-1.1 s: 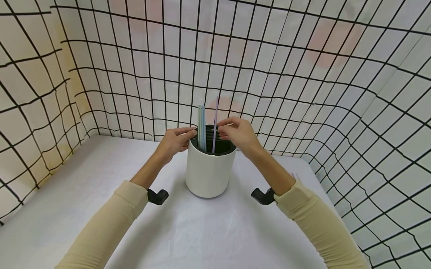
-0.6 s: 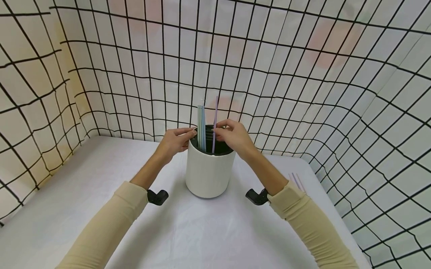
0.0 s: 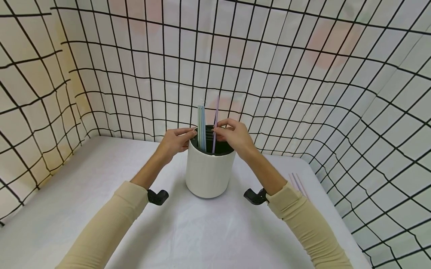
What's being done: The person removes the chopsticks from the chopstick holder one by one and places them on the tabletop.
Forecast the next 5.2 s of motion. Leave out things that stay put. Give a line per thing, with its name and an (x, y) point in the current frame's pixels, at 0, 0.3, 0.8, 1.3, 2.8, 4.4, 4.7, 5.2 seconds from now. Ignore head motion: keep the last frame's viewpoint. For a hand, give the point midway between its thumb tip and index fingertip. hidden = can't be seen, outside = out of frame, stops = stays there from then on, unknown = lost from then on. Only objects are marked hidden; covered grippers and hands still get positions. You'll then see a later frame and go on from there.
purple chopstick: (216, 125) (217, 121) (232, 107) (250, 104) (296, 185) (298, 201) stops
right hand: (218, 128) (220, 122) (236, 100) (253, 95) (294, 169) (297, 190) (297, 190) (295, 182)

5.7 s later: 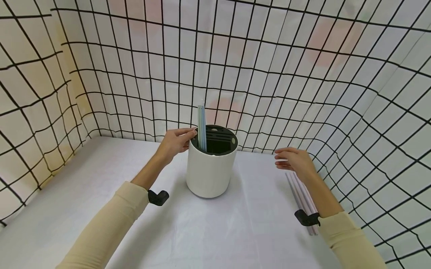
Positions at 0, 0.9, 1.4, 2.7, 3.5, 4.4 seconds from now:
light blue chopstick: (205, 129) (205, 129) (205, 129) (212, 121) (248, 97) (277, 142)
right hand: (279, 152) (219, 127) (209, 131) (215, 116) (254, 85) (283, 125)

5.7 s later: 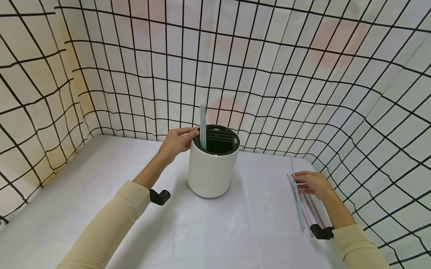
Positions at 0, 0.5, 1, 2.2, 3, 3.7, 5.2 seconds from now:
light blue chopstick: (297, 194) (297, 203) (298, 205) (299, 210) stops
light blue chopstick: (205, 128) (205, 128) (205, 128) (205, 128) (205, 128) (205, 128) (227, 109)
right hand: (296, 176) (294, 187) (295, 188) (277, 158) (229, 133) (208, 132) (230, 99)

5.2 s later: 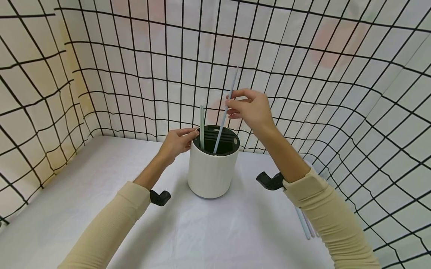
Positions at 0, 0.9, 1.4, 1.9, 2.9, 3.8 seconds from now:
light blue chopstick: (226, 110) (266, 119) (276, 146) (286, 173) (293, 204) (292, 206)
right hand: (230, 100) (273, 102) (281, 128) (286, 155) (291, 187) (289, 189)

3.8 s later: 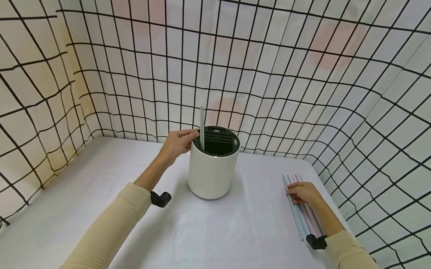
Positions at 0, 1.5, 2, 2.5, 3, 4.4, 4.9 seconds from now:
pale green chopstick: (203, 129) (203, 129) (203, 129) (203, 128) (204, 127) (264, 116) (276, 141)
right hand: (289, 190) (228, 131) (207, 132) (205, 133) (207, 132) (270, 100) (282, 125)

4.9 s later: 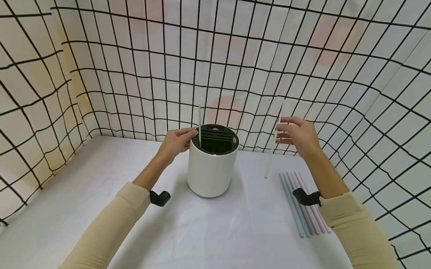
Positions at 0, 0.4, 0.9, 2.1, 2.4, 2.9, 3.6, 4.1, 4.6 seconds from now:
pale green chopstick: (275, 139) (282, 164) (286, 186) (287, 204) (287, 204) (287, 204) (287, 211) stops
right hand: (281, 122) (284, 145) (285, 168) (285, 187) (285, 187) (284, 187) (277, 159) (239, 135) (209, 132)

